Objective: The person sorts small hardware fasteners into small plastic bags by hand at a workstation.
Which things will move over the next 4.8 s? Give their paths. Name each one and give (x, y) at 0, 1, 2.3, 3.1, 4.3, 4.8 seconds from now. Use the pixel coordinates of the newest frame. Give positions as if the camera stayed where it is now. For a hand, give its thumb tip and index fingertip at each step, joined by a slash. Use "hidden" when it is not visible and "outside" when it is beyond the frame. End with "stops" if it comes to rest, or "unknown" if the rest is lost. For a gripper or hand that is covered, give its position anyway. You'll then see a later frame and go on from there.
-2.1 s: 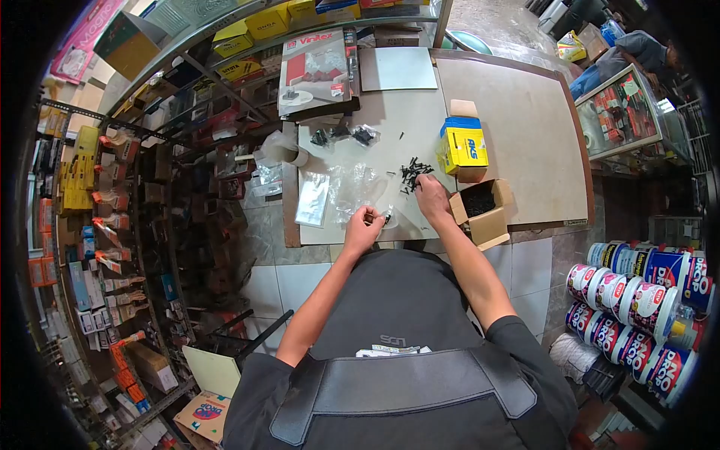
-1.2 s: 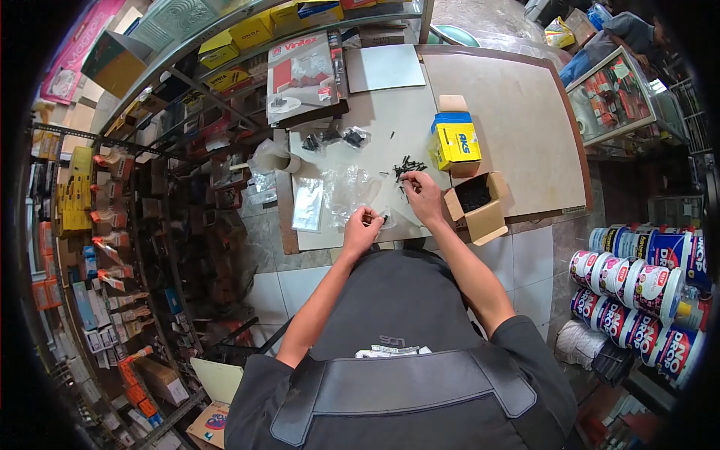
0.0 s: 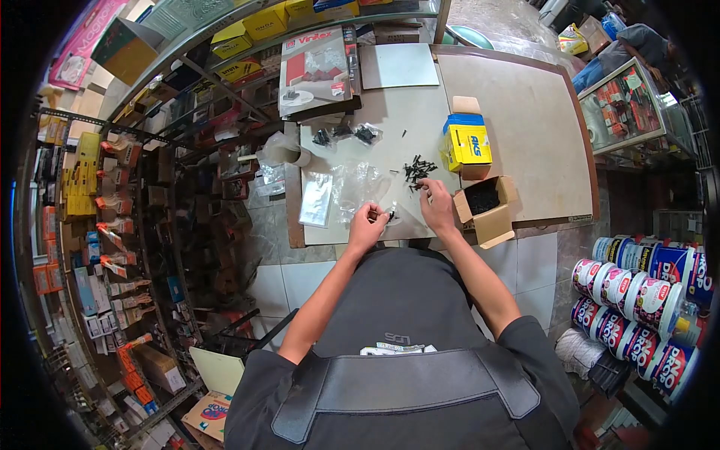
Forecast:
right hand: (420, 192)/(419, 181) (424, 181)/(425, 177) (397, 209)/(393, 203) (394, 216)/(394, 204) (391, 216)/(392, 210) (394, 204)/(391, 198)

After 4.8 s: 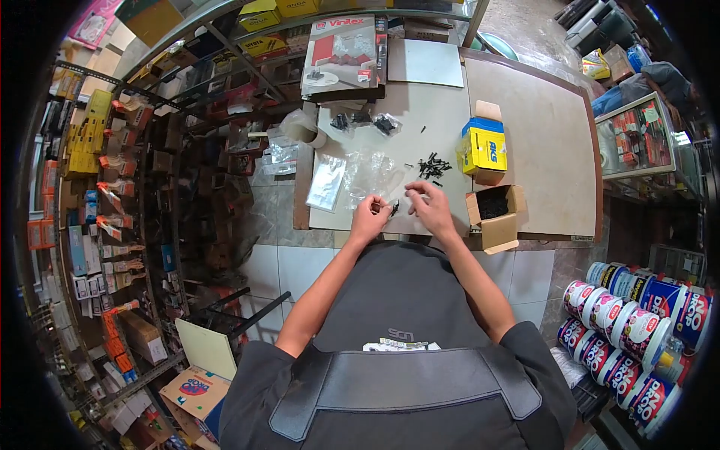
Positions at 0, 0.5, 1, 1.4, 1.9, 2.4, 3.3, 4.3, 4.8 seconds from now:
right hand: (408, 196)/(405, 191) (421, 189)/(426, 179) (423, 189)/(424, 184) (403, 197)/(402, 195) (412, 194)/(413, 187) (429, 187)/(430, 180) (420, 196)/(426, 179) (437, 184)/(438, 171) (428, 187)/(430, 183)

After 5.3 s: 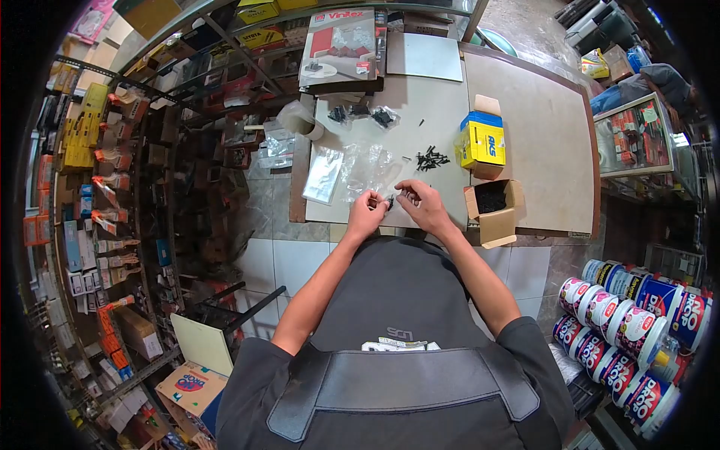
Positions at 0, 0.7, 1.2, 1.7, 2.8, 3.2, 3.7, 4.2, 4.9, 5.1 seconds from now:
small clear plastic bag: (389, 204) (387, 203) (386, 204) (390, 203) (395, 191) (397, 189) (394, 191) (389, 197) stops
small black screw: (421, 123) (421, 123) (421, 123) (421, 123) (421, 123) (425, 130) (429, 139) hidden hidden hidden
left hand: (386, 202)/(381, 203) (383, 202)/(378, 202) (384, 203)/(378, 204) (388, 201)/(383, 202) (394, 189)/(389, 190) (395, 190)/(391, 192) (391, 194)/(387, 196) (386, 201)/(382, 201) stops
right hand: (401, 200)/(400, 189) (432, 184)/(431, 176) (410, 163)/(411, 156) (404, 169)/(403, 155) (406, 180)/(403, 168) (431, 129)/(421, 117) (439, 140)/(431, 137) (429, 153)/(429, 148) (427, 152)/(428, 149) (416, 165)/(416, 162)

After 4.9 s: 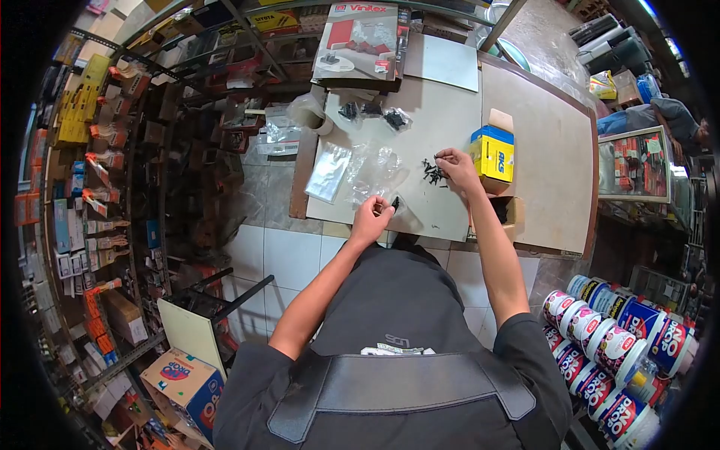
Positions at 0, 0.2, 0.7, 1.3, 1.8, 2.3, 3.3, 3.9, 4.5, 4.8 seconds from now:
right hand: (437, 161)/(438, 158) (427, 175)/(427, 171) (411, 204)/(411, 200) (409, 207)/(409, 202) (448, 189)/(447, 184) (424, 195)/(425, 188) (438, 186)/(443, 178) (437, 185)/(439, 183) (406, 206)/(404, 195) (416, 195)/(417, 183)

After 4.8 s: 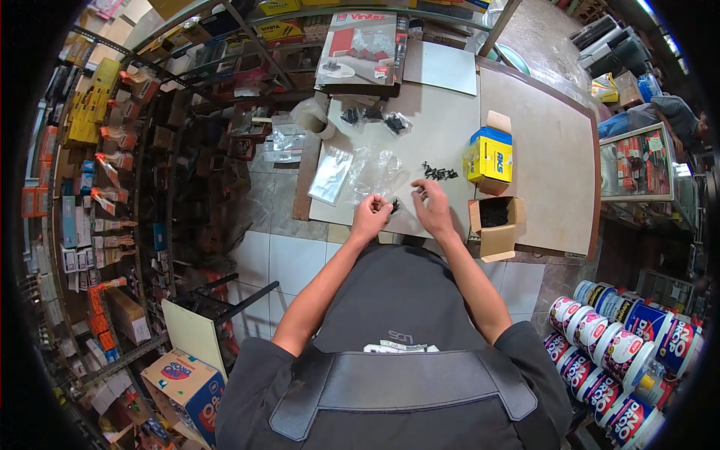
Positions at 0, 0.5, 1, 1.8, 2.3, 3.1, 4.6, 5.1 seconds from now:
right hand: (415, 194)/(416, 183) (425, 194)/(428, 188) (411, 198)/(415, 196) (425, 172)/(426, 163) (423, 165)/(424, 160) (398, 204)/(394, 198) (422, 191)/(425, 188) (408, 181)/(410, 177)

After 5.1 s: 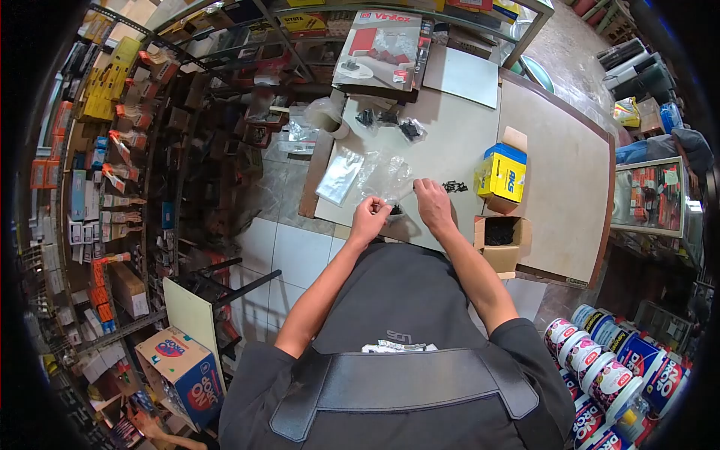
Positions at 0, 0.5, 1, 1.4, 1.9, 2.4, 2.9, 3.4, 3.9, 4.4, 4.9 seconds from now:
right hand: (417, 190)/(418, 186) (407, 206)/(411, 199) (420, 200)/(422, 191) (448, 193)/(448, 181) (452, 185)/(453, 180) (437, 191)/(434, 189) (404, 213)/(402, 205) (423, 203)/(421, 190) (443, 201)/(444, 194) (442, 204)/(446, 202) (409, 207)/(410, 201)

